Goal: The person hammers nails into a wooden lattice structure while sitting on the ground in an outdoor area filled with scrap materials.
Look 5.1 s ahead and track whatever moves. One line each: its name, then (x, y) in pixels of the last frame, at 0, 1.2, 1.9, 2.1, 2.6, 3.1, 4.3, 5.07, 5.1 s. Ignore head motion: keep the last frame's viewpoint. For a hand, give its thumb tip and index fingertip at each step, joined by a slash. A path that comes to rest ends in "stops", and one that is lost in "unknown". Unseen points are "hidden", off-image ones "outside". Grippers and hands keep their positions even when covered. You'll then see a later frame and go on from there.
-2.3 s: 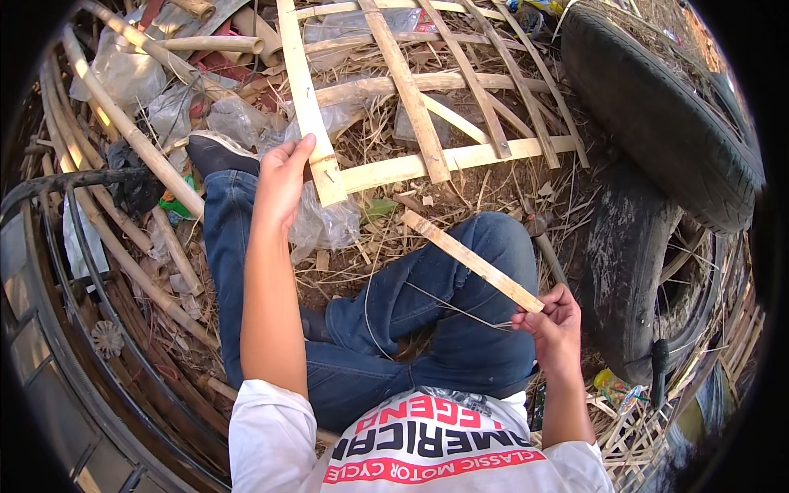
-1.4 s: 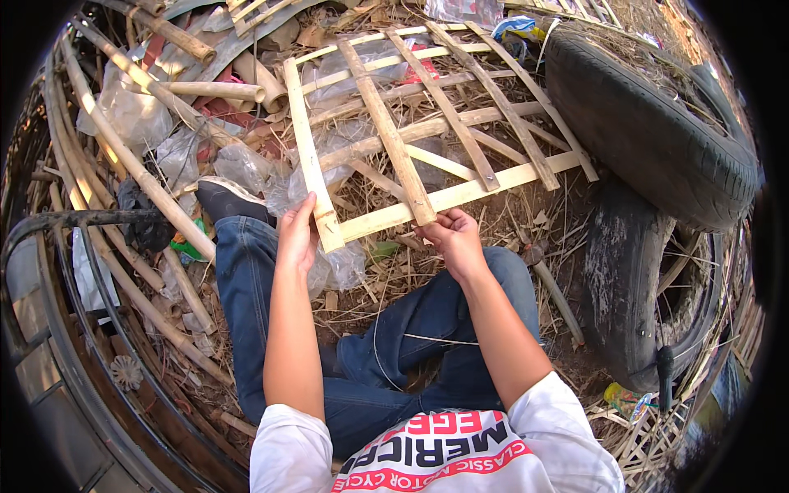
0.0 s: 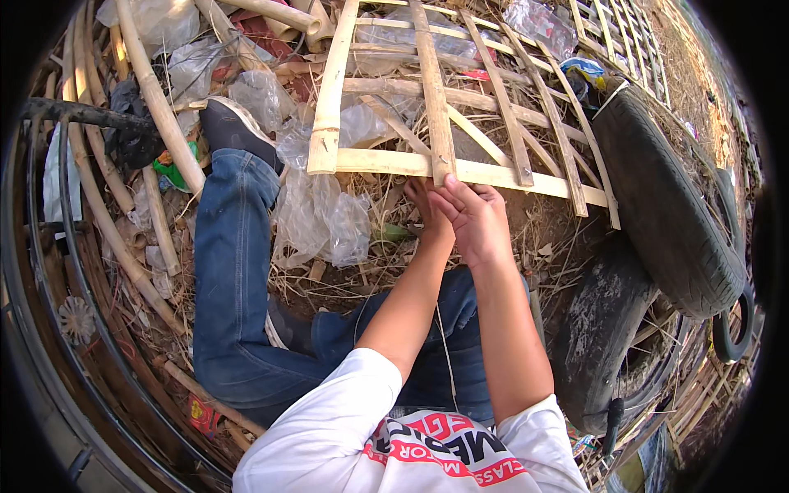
bamboo lattice panel: (462, 89) (469, 126) (465, 129) (459, 131) (468, 133) stops
short bamboo strip: (397, 126) (419, 176) (407, 189) stops
left hand: (449, 183)/(436, 175) (369, 209)/(368, 204) (325, 132)/(355, 141) (333, 145)/(346, 144) (341, 149)/(342, 142) (340, 151)/(340, 143) (337, 153)/(334, 145) (361, 165)/(347, 145) (362, 166)/(348, 144)
right hand: (449, 176)/(441, 175) (447, 241)/(451, 229) (457, 245)/(454, 233) (458, 241)/(461, 231) (456, 243)/(457, 234) (457, 246)/(456, 236) (454, 249)/(482, 231) (435, 248)/(458, 230) (436, 247)/(458, 230)

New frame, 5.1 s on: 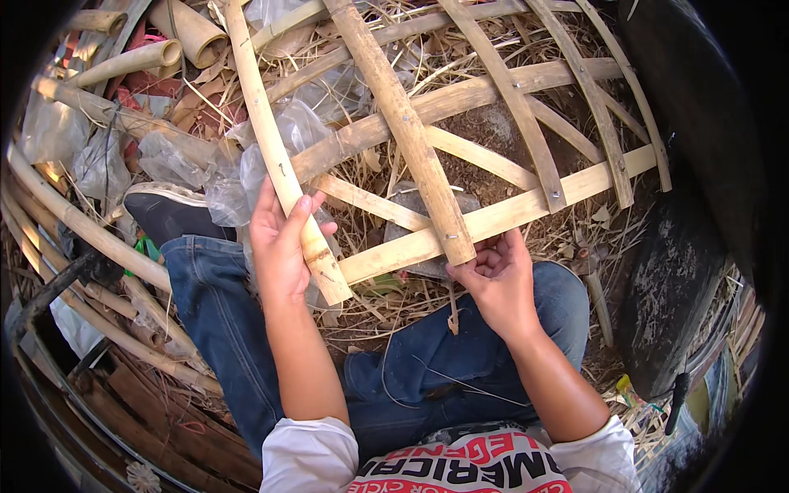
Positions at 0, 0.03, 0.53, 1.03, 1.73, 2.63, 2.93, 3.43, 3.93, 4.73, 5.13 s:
bamboo lattice panel: (444, 89) (444, 89) (447, 89) (447, 91) (445, 93) (440, 97) (441, 98) (441, 96) (447, 90) (418, 77) (424, 82)
right hand: (451, 266)/(476, 227) (452, 264)/(476, 226) (458, 253)/(475, 234) (457, 253)/(475, 238) (460, 256)/(475, 236) (479, 250)/(479, 239) (478, 249)/(486, 233) (469, 238)/(477, 227) (471, 235)/(476, 227) (483, 235)/(487, 227) (476, 239)/(478, 227)

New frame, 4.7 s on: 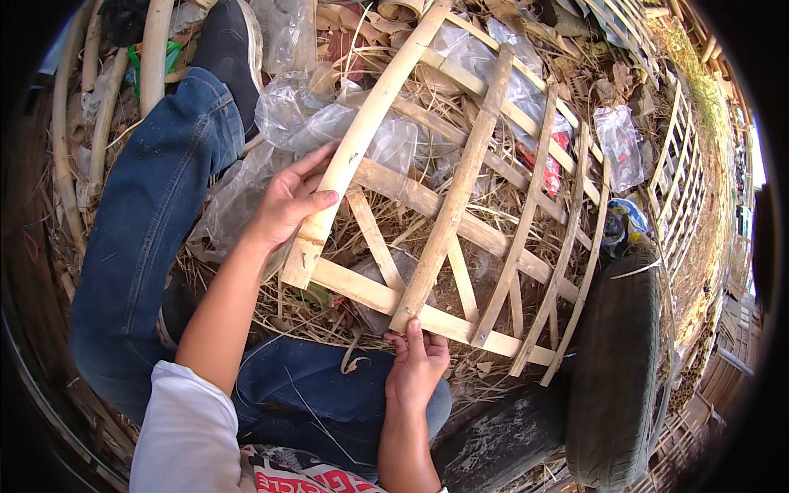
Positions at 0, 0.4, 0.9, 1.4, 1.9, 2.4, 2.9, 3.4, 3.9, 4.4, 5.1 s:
short bamboo strip: (376, 240) (374, 240) (372, 235) (373, 229) (378, 220) (382, 220) (380, 222) (380, 239) stops
wooden-handled hammer: (440, 420) (440, 420) (440, 420) (440, 420) (440, 420) (440, 420) (440, 420) (440, 420) (440, 420) (436, 388) (494, 464)
left hand: (335, 197)/(334, 146) (331, 191)/(327, 145) (328, 181)/(324, 141) (332, 173)/(327, 136) (341, 166)/(340, 133) (349, 169)/(341, 134) (325, 169)/(312, 124) (204, 263)/(178, 173) (187, 278)/(154, 204) (190, 295)/(159, 227) (397, 435)/(395, 433)
right hand: (416, 320)/(419, 316) (411, 318)/(414, 311) (408, 310)/(412, 305) (410, 299)/(411, 299) (414, 287)/(415, 288) (418, 286)/(417, 285) (426, 287)/(424, 286) (449, 342)/(448, 327) (417, 444)/(438, 444) (412, 423)/(429, 415) (440, 482)/(448, 482)

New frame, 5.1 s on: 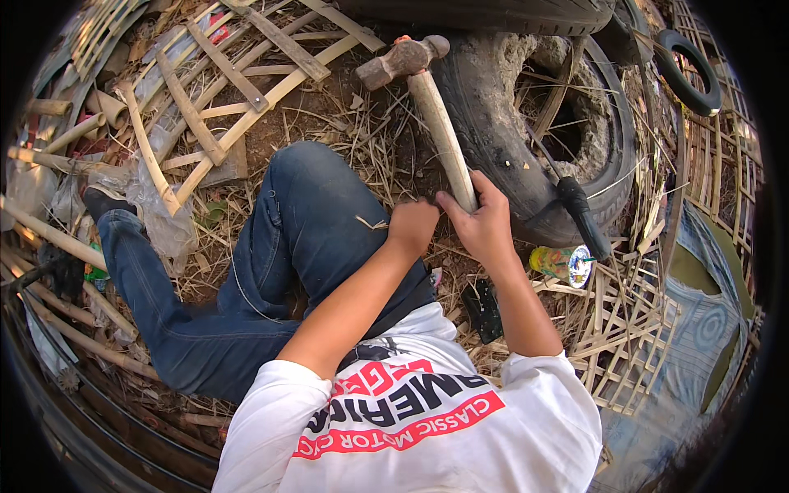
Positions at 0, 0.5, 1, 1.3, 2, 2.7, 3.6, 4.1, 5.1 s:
wooden-handled hammer: (434, 117) (468, 93) (509, 99) (491, 66) (284, 40) (223, 84) (223, 96) (217, 100) (222, 105)
small metal nail: hidden hidden hidden (389, 243) (222, 196) (195, 161) (192, 158) (204, 166) (205, 151)
left hand: (420, 221)/(421, 223) (423, 216)/(422, 217) (445, 233)/(448, 220) (380, 247)/(375, 240) (225, 201)/(215, 204) (199, 166)/(192, 169) (192, 166)/(185, 165) (205, 171)/(197, 171) (207, 156)/(203, 158)
right hand: (442, 192)/(458, 185) (460, 171)/(473, 166) (490, 170)/(497, 163) (476, 149)/(485, 148) (299, 115)/(315, 110) (237, 143)/(241, 126) (240, 146)/(243, 131) stops

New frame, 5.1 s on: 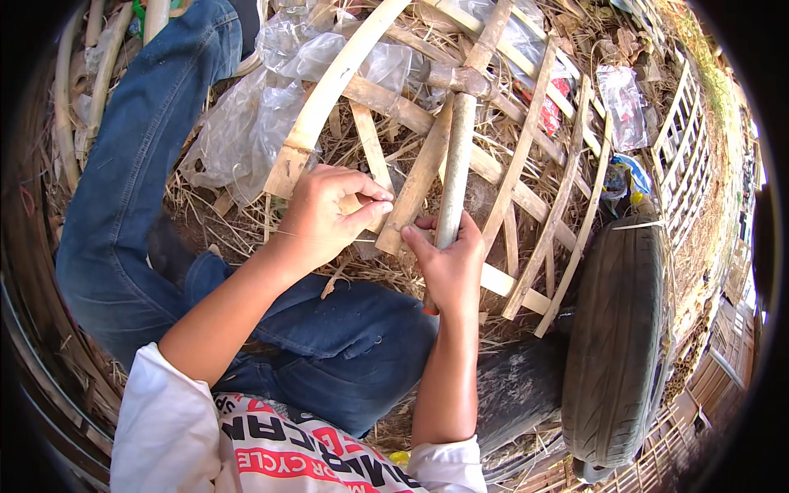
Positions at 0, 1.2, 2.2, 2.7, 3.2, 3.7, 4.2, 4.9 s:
wooden-handled hammer: (456, 166) (466, 165) (509, 191) (459, 282) (442, 294) (448, 288) (445, 283) (463, 304)
small metal nail: (392, 201) (400, 213) (407, 217) (409, 215) (407, 213) (404, 212) (405, 208) (415, 209)
left hand: (385, 207)/(380, 203) (402, 216)/(388, 213) (403, 218)/(386, 216) (408, 213)/(389, 214) (407, 212)/(393, 209) (407, 212)/(395, 212) (412, 209)/(398, 206) (416, 212)/(407, 206)
right hand: (407, 232)/(427, 228) (404, 202)/(427, 221) (465, 239)/(461, 253) (438, 351)/(474, 320) (425, 366)/(456, 337) (432, 365)/(463, 334) (430, 358)/(458, 326) (438, 372)/(471, 348)

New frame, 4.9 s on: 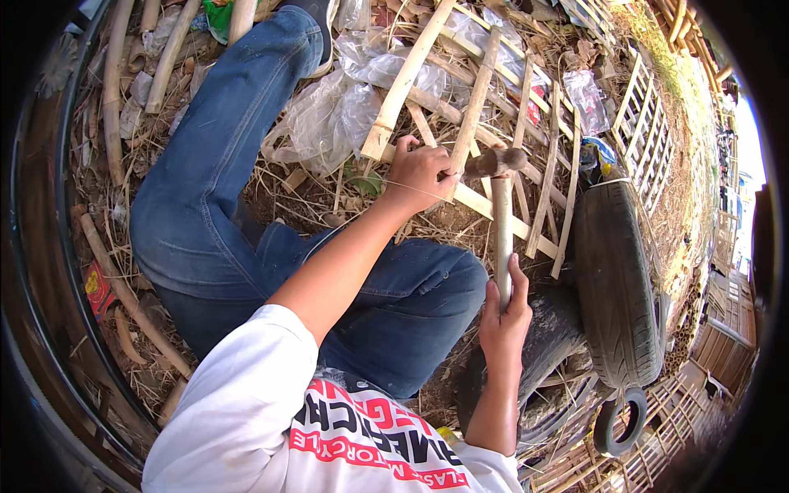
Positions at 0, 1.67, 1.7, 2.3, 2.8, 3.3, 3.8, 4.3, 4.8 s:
wooden-handled hammer: (502, 224) (515, 218) (514, 218) (513, 221) (506, 233) (516, 270) (512, 277) (490, 221) (492, 221)
left hand: (454, 178)/(447, 175) (441, 216)/(416, 158) (441, 217)/(416, 158) (451, 209)/(445, 166) (438, 216)/(446, 162) (441, 196)/(446, 165) (442, 194)/(444, 162) (451, 206)/(440, 169) (452, 203)/(448, 167)
right hand: (494, 282)/(514, 254) (503, 263)/(512, 254) (503, 263)/(512, 254) (503, 270)/(512, 260) (498, 284)/(509, 271) (492, 324)/(504, 308) (491, 329)/(504, 312) (487, 271)/(505, 248) (486, 276)/(506, 245)

